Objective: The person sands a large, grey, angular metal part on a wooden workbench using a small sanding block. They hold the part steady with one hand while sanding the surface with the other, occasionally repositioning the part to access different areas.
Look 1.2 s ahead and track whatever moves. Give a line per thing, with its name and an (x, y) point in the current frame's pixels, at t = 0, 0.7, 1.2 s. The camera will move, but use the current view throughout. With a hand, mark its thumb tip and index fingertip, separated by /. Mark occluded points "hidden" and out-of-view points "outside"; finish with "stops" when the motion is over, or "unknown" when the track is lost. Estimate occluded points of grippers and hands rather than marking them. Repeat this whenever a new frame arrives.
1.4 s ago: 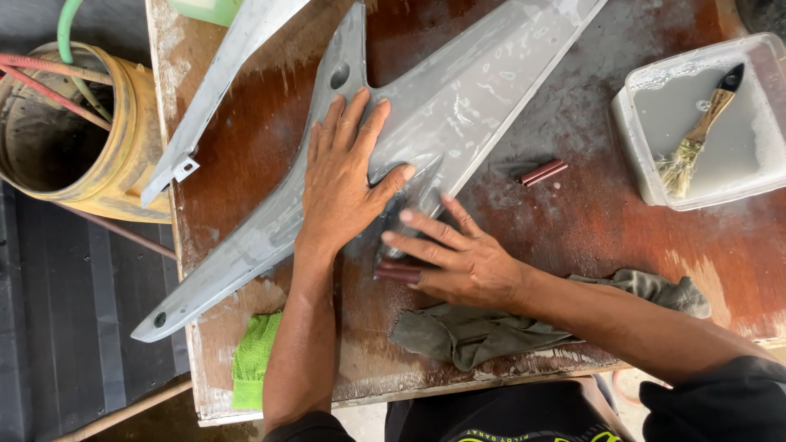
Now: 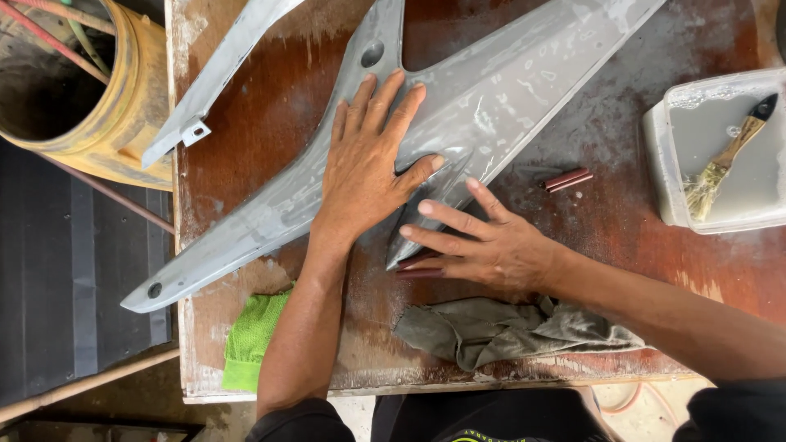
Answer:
dark red rolled sandpaper block: (420, 266) (404, 276) (438, 263)
right hand: (438, 263)/(416, 259) (424, 270)/(404, 267) (449, 250)/(419, 258)

